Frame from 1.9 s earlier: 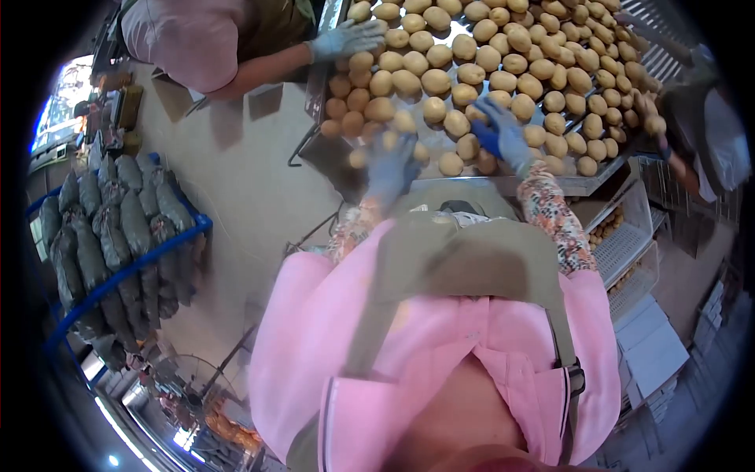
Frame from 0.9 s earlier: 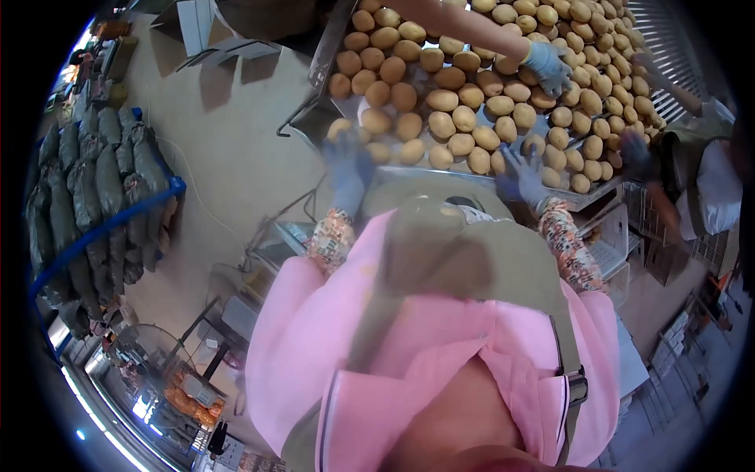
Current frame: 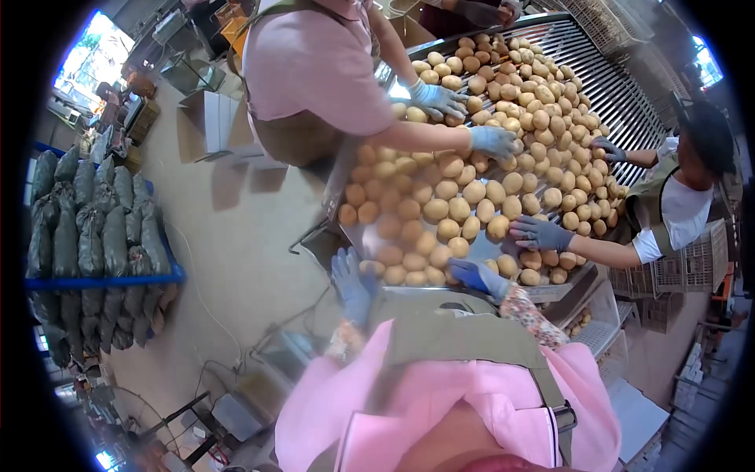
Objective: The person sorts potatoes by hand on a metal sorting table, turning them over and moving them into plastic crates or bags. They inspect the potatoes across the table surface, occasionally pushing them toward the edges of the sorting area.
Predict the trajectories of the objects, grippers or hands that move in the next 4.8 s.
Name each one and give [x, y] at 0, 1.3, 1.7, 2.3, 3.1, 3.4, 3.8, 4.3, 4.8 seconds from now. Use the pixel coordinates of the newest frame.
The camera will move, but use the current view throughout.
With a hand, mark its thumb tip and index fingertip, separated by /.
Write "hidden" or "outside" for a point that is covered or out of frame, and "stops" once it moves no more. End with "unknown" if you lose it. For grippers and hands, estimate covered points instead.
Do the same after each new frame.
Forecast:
oval yellow potato: hidden [549, 259] [549, 259] [549, 259] [549, 259] [549, 259] [549, 259] [537, 255] [492, 242]
left hand: [373, 265]/[352, 247] [391, 274]/[377, 249] [414, 250]/[398, 220] [391, 238]/[371, 212] [401, 207]/[390, 185] [407, 260]/[405, 231] [402, 213]/[392, 200] [406, 268]/[393, 239] [403, 253]/[390, 235]
right hand: [459, 274]/[449, 265] [454, 274]/[447, 267] [450, 248]/[443, 240] [405, 269]/[393, 264] [417, 270]/[406, 259] [481, 266]/[481, 248] [467, 278]/[467, 270] [493, 259]/[489, 245] [418, 254]/[408, 245]

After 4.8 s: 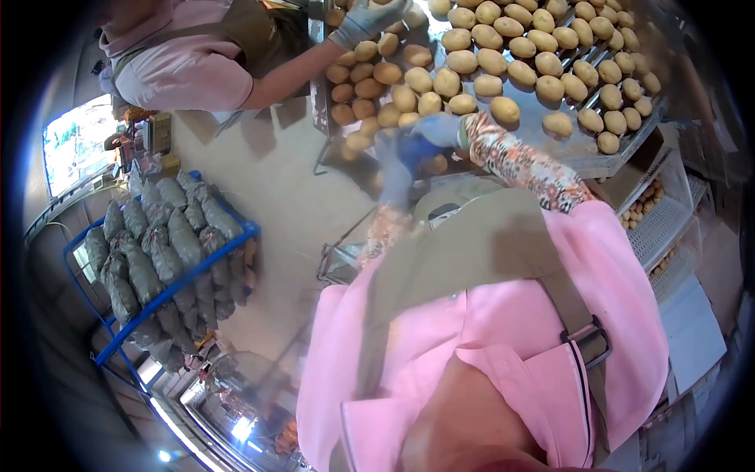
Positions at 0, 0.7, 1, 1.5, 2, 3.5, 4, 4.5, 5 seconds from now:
oval yellow potato: [505, 110] [469, 107] hidden hidden hidden hidden hidden hidden hidden
left hand: [411, 144]/[394, 129] [394, 129]/[365, 120] [412, 139]/[380, 133] [428, 154]/[403, 134] [392, 163]/[371, 149] [407, 166]/[392, 145] [424, 155]/[399, 132] [389, 116]/[360, 104] [402, 168]/[382, 147]
right hand: [416, 145]/[406, 137] [439, 158]/[426, 158] [447, 118]/[429, 113] [448, 159]/[436, 140] [504, 136]/[489, 119] [538, 146]/[546, 118] [478, 146]/[474, 127] [438, 164]/[430, 150] [503, 139]/[491, 114]

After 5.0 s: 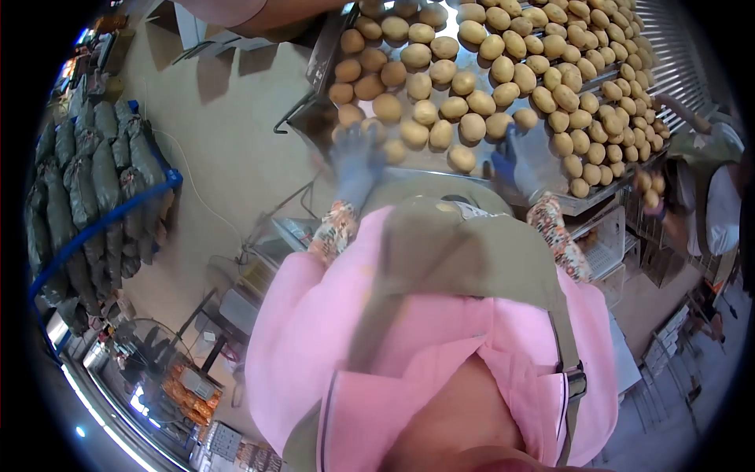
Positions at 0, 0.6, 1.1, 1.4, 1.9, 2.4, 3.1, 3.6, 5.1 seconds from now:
large round yellow potato: hidden hidden hidden hidden hidden hidden hidden [535, 98] [505, 154]
left hand: [386, 151]/[372, 123] [416, 135]/[405, 104] [368, 106]/[345, 83] [430, 121]/[415, 87] [431, 145]/[414, 113] [434, 136]/[411, 104] [431, 139]/[410, 115] [433, 140]/[410, 107] [421, 149]/[406, 116]
right hand: [494, 155]/[494, 130] [488, 114]/[496, 91] [428, 156]/[427, 140] [482, 127]/[484, 113] [532, 104]/[565, 89] [542, 88]/[539, 81] [512, 49]/[514, 34] [527, 102]/[537, 89] [487, 162]/[513, 132]

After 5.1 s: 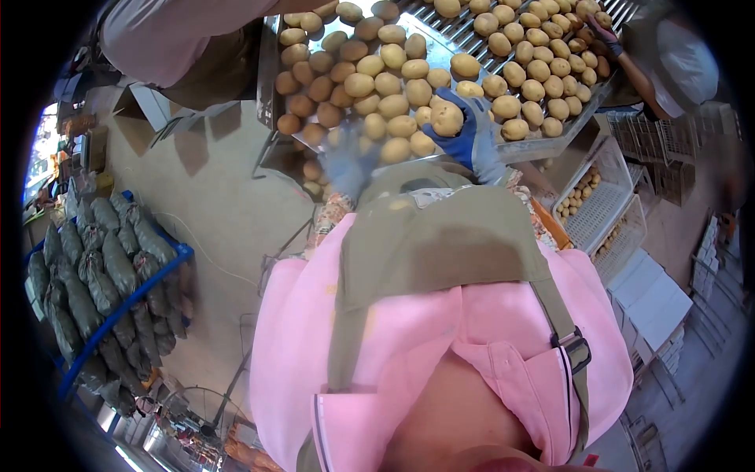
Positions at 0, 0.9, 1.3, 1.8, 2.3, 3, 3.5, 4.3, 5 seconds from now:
left hand: [377, 148]/[353, 123] [374, 158]/[348, 131] [325, 134]/[300, 117] [374, 121]/[354, 98] [334, 146]/[312, 131] [329, 160]/[302, 148] [350, 147]/[328, 129] [351, 118]/[333, 100] [325, 127]/[302, 115]
right hand: [427, 131]/[440, 93] [457, 104]/[452, 87] [424, 141]/[414, 131] [470, 124]/[464, 109] [425, 149]/[415, 139] [438, 143]/[429, 136] [431, 115]/[424, 109] [372, 130]/[371, 119] [453, 129]/[451, 114]

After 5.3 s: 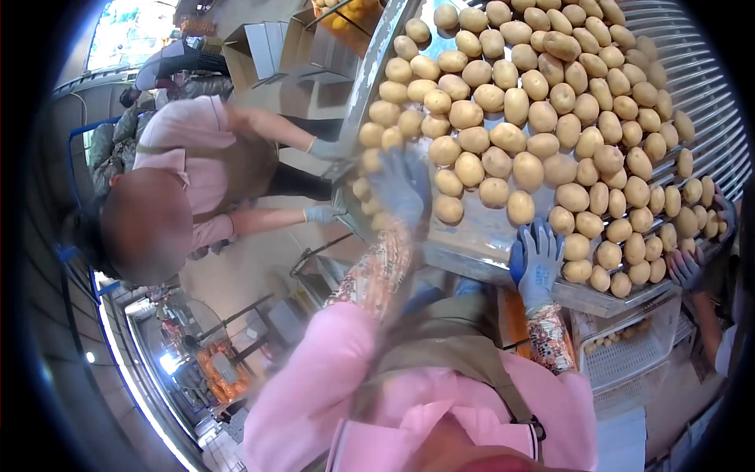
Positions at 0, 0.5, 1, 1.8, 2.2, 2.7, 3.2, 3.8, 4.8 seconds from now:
right hand: [520, 244]/[525, 229] [518, 247]/[523, 231] [520, 243]/[526, 230] [515, 246]/[520, 232] [518, 245]/[524, 232] [516, 244]/[521, 234] [515, 244]/[520, 234] [518, 244]/[521, 237] [597, 219]/[593, 206]

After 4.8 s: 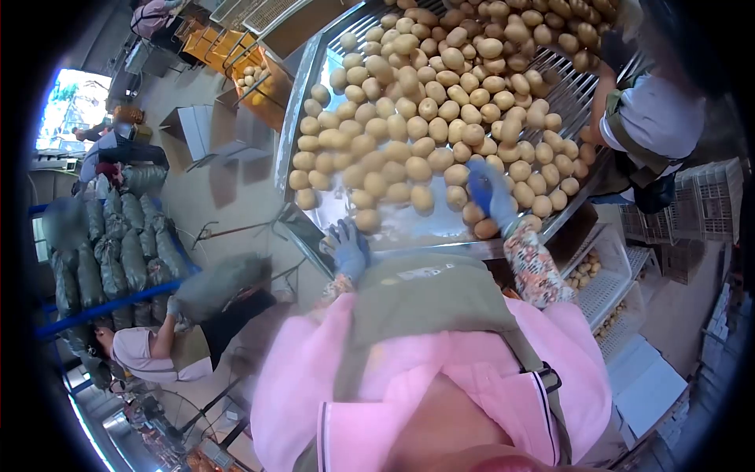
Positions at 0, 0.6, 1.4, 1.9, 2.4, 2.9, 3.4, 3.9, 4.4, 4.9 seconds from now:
left hand: [360, 238]/[351, 221] [376, 236]/[351, 222] [358, 241]/[346, 223] [362, 236]/[353, 221] [375, 213]/[367, 192] [347, 243]/[328, 222] [369, 234]/[354, 213] [363, 234]/[350, 227] [361, 230]/[343, 222] [365, 232]/[347, 221]
right hand: [475, 173]/[470, 168] [408, 222]/[395, 203] [433, 211]/[429, 204] [388, 232]/[381, 220] [407, 219]/[404, 210] [439, 219]/[444, 200] [446, 211]/[442, 198] [458, 223]/[463, 201] stops

